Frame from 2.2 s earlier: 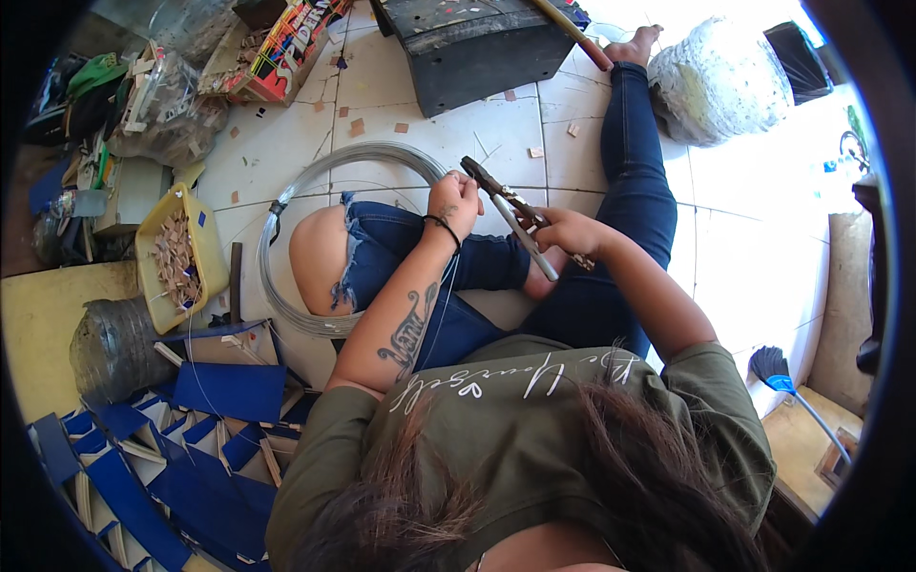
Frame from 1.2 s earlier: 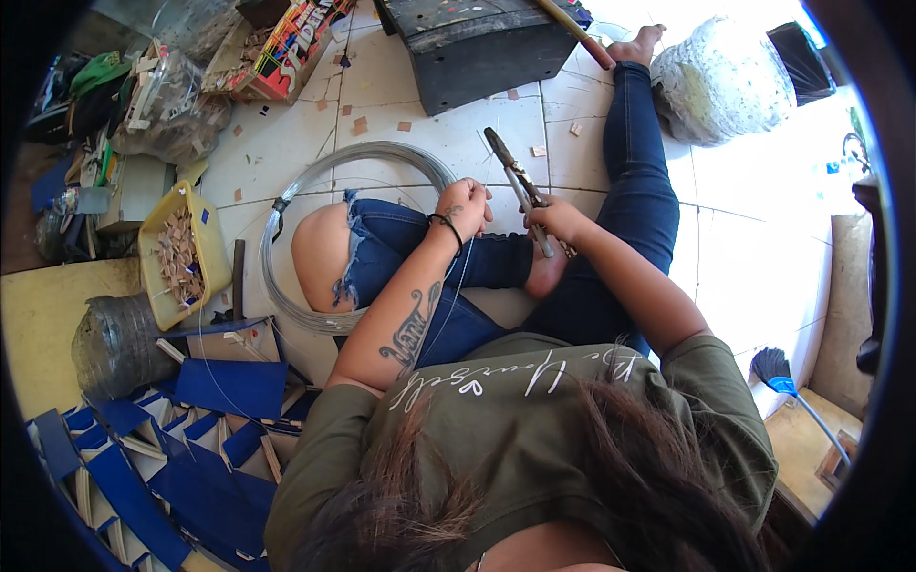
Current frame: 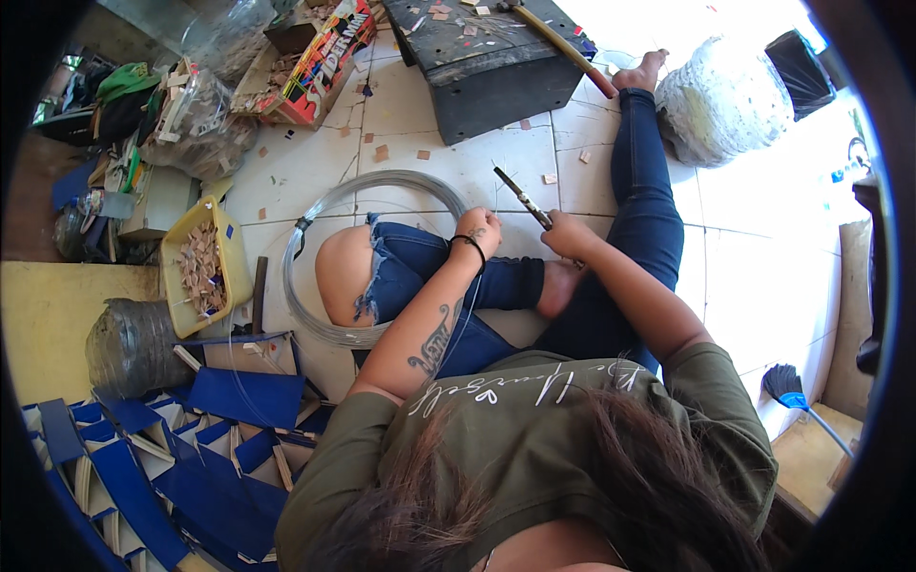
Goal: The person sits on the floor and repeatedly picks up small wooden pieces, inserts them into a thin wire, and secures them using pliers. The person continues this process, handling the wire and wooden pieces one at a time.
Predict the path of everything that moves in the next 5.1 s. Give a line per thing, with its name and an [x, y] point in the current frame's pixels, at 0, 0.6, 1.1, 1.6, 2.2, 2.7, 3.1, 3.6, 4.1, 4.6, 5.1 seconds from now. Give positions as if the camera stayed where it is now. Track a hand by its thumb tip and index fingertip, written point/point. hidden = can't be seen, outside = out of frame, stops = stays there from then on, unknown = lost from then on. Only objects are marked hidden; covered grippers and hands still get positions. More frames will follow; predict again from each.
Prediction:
long-handled metal pliers: [527, 202] [517, 210] [516, 217] [515, 223] [522, 208] [504, 217] [516, 222] stops
coil of silver wire: [392, 177] [395, 174] [393, 175] [396, 176] [395, 175] [409, 173] [406, 171] [406, 165] [403, 163] [397, 168] [394, 169]
left hand: [493, 214]/[497, 224] [491, 202]/[497, 210] [490, 205]/[495, 214] [487, 208]/[492, 217] [459, 189]/[468, 191] [459, 189]/[468, 189] [461, 192]/[470, 192] [467, 195]/[478, 194] stops
right hand: [547, 236]/[549, 229] [552, 255]/[533, 234] [537, 258]/[534, 258] [538, 260]/[540, 252] [551, 241]/[538, 218] [525, 241]/[516, 206] [571, 150]/[593, 138] [514, 178]/[522, 149] [547, 142]/[560, 122] [542, 177]/[543, 159] [540, 197]/[534, 195]

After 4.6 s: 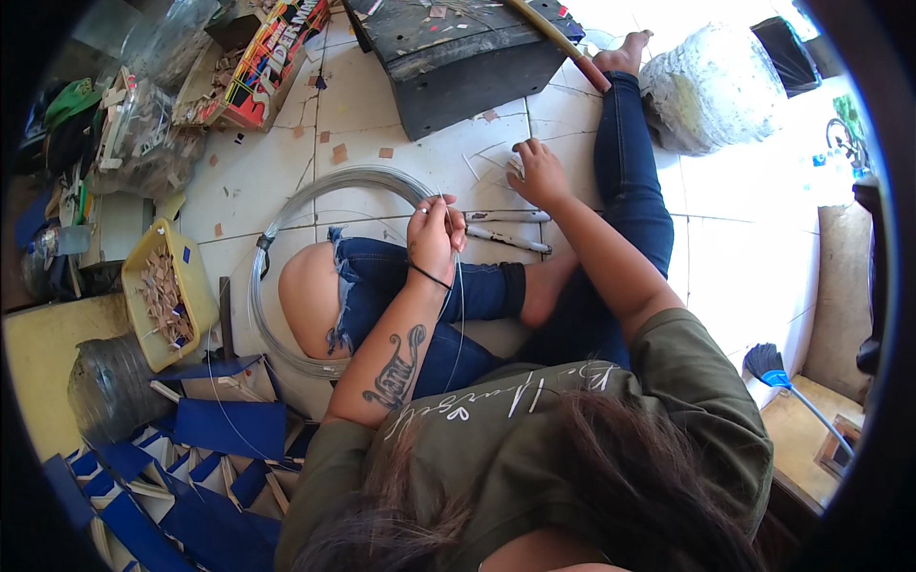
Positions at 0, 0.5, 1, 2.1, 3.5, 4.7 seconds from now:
right hand: [518, 170]/[518, 150] [517, 192]/[509, 190] [502, 190]/[486, 175] [515, 168]/[494, 147] [504, 172]/[500, 159] [492, 165]/[498, 163]

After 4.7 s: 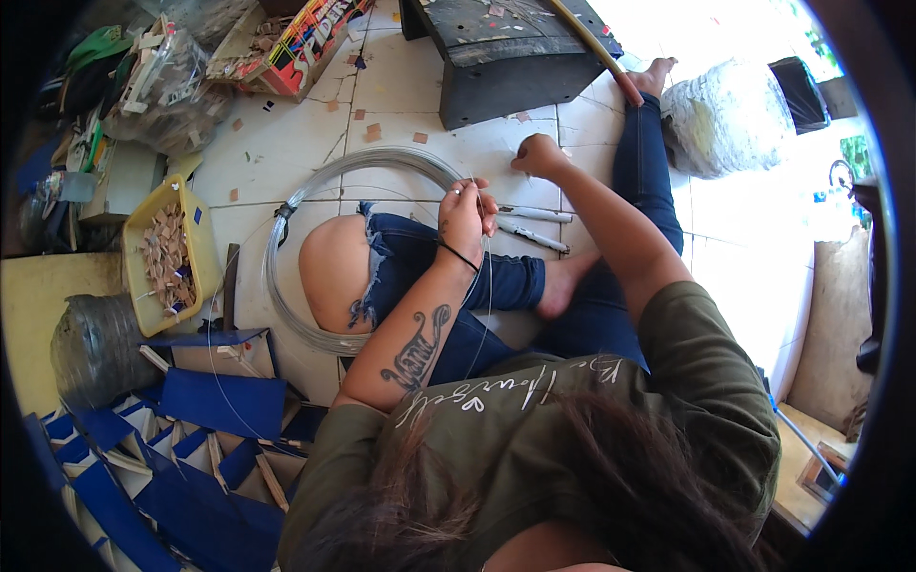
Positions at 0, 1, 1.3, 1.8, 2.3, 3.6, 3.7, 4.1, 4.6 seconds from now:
long-handled metal pliers: [522, 223] [522, 223] [522, 223] [522, 223] [522, 223] [555, 207] [565, 197] [560, 202] [557, 207]
coil of silver wire: [382, 156] [369, 155] [369, 157] [387, 161] [409, 164] [384, 172] [380, 169] stops
bunch of short cut wire pieces: [520, 162] outside outside hidden hidden hidden hidden hidden hidden
left hand: [473, 183]/[484, 183] [483, 183]/[495, 184] [481, 182]/[494, 183] [504, 195]/[513, 199] [525, 270]/[521, 250] [498, 211]/[510, 207] [502, 207]/[513, 203] [491, 216]/[499, 211] [490, 214]/[499, 210]
right hand: [519, 164]/[524, 163] outside outside [503, 231]/[496, 249] [517, 225]/[509, 230] [547, 228]/[533, 218] [556, 233]/[540, 216] [544, 233]/[534, 218] [542, 233]/[533, 221]

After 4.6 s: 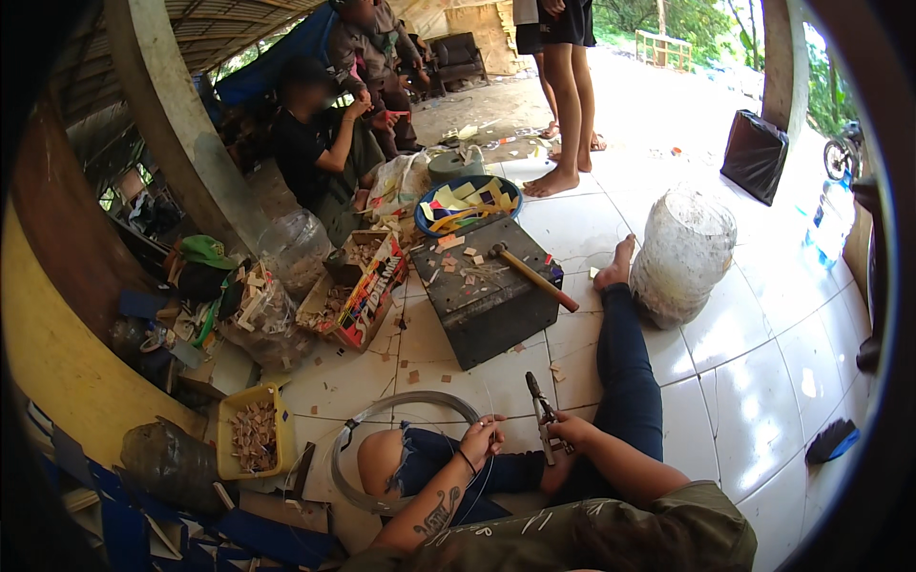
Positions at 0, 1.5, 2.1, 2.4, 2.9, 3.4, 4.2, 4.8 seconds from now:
long-handled metal pliers: [541, 406] [523, 407] [527, 412] [527, 414] [527, 408] [527, 412] [517, 418] [517, 415]
right hand: [546, 430]/[540, 423] [553, 434]/[545, 423] [551, 442]/[551, 439] [549, 442]/[549, 438] [551, 433]/[552, 425] [564, 445]/[549, 429] [559, 452]/[545, 442] [561, 447]/[544, 439]

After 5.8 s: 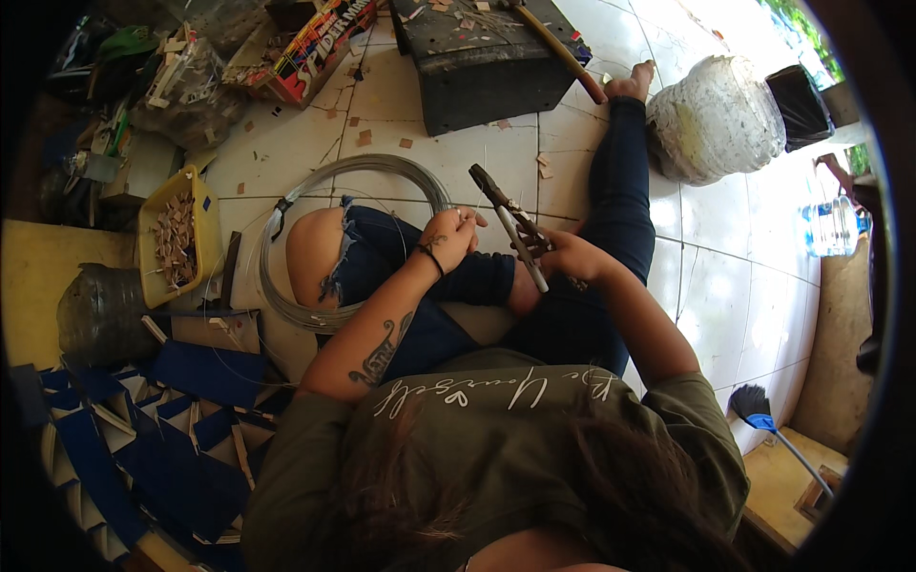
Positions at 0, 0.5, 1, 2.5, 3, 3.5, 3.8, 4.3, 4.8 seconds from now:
long-handled metal pliers: [507, 210] [503, 212] [504, 211] [497, 221] [502, 220] [503, 226] [503, 230] [504, 221] [500, 216]
coil of silver wire: [366, 162] [367, 161] [368, 162] [382, 162] [390, 159] [399, 160] [398, 161] [393, 161] [386, 161]
left hand: [472, 219]/[484, 226] [474, 216]/[485, 224] [474, 220]/[485, 227] [466, 223]/[477, 227] [461, 202]/[469, 200] [476, 208]/[480, 218] [477, 210]/[480, 221] [462, 240]/[467, 246] [462, 240]/[464, 247]
right hand: [541, 263]/[520, 240] [526, 265]/[511, 261] [530, 263]/[515, 247] [515, 264]/[517, 254] [526, 279]/[510, 260] [537, 286]/[515, 256] [535, 288]/[516, 275] [521, 270]/[512, 270] [506, 262]/[507, 264]

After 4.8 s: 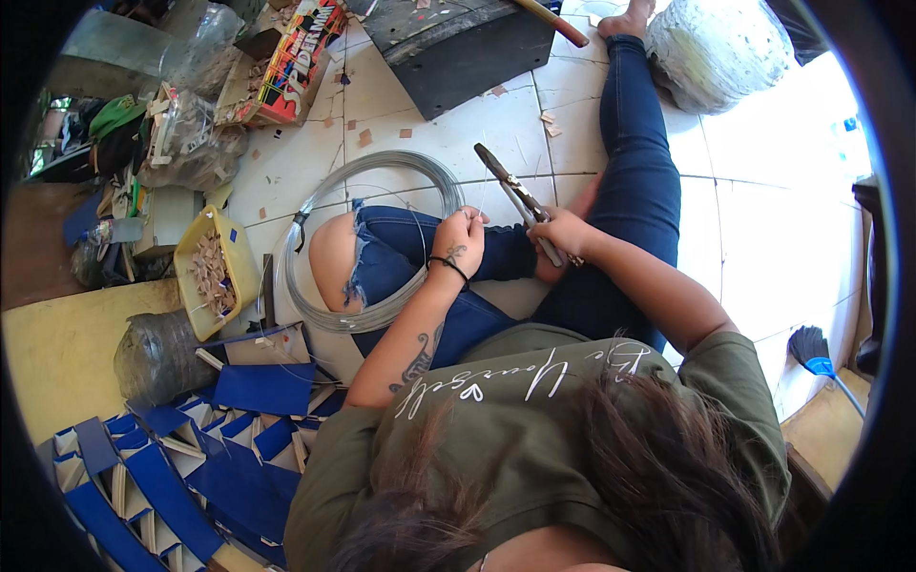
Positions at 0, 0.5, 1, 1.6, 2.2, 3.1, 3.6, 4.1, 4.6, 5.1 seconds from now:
long-handled metal pliers: [512, 186] [512, 187] [514, 180] [506, 201] [512, 187] [508, 201] [515, 185] [508, 189] [510, 193] [505, 204]
left hand: [478, 219]/[482, 224] [476, 218]/[480, 223] [472, 209]/[480, 214] [473, 196]/[483, 200] [473, 210]/[485, 218] [471, 197]/[481, 202] [476, 203]/[487, 209] [476, 209]/[484, 217] [469, 197]/[479, 200] [471, 195]/[480, 199]
right hand: [528, 231]/[530, 233] [529, 227]/[533, 224] [543, 229]/[524, 211] [548, 250]/[533, 245] [531, 234]/[527, 231] [546, 252]/[531, 241] [541, 236]/[536, 238] [529, 230]/[530, 228] [547, 245]/[530, 233] [544, 253]/[529, 251]

